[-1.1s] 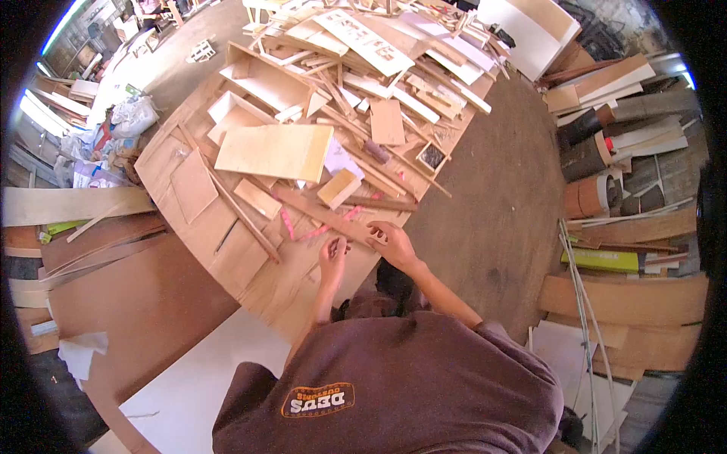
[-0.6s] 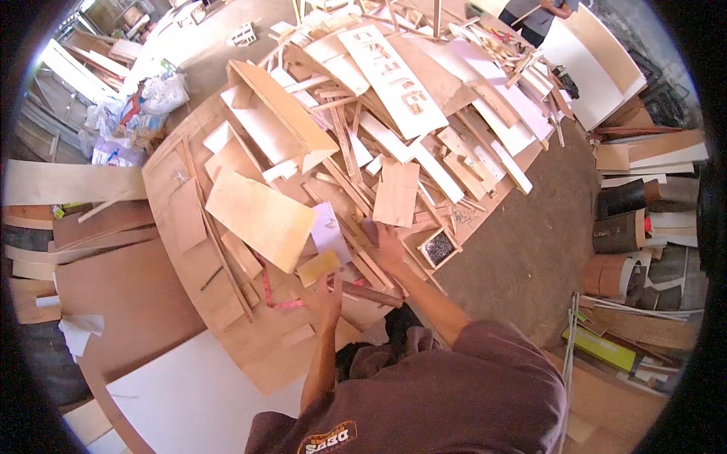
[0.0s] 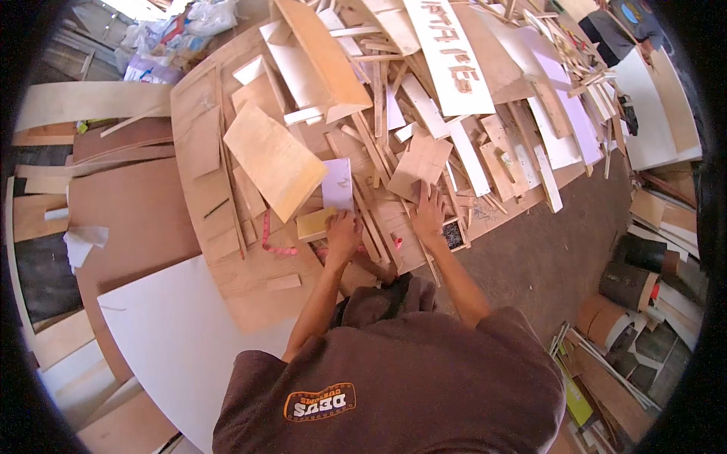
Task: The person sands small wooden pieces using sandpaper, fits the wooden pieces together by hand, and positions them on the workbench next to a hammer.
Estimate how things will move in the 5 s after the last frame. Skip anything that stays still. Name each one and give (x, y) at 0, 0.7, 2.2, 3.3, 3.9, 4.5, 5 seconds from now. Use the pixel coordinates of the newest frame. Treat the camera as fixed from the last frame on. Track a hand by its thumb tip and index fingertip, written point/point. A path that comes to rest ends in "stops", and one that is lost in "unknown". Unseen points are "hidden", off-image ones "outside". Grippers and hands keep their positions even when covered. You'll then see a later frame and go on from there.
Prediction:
hammer with wooden handle: (368, 264) (368, 264) (355, 258) (307, 297) (337, 291) (341, 276) (335, 279)
left hand: (357, 221)/(353, 217) (293, 232)/(297, 230) (288, 247)/(293, 243) (290, 285)/(288, 281) (294, 281)/(292, 277) stops
right hand: (411, 208)/(424, 183) (310, 179)/(320, 166) (344, 255)/(340, 230) (296, 304)/(303, 292) (324, 294)/(339, 282) (334, 273)/(341, 260) (301, 285)/(301, 279)

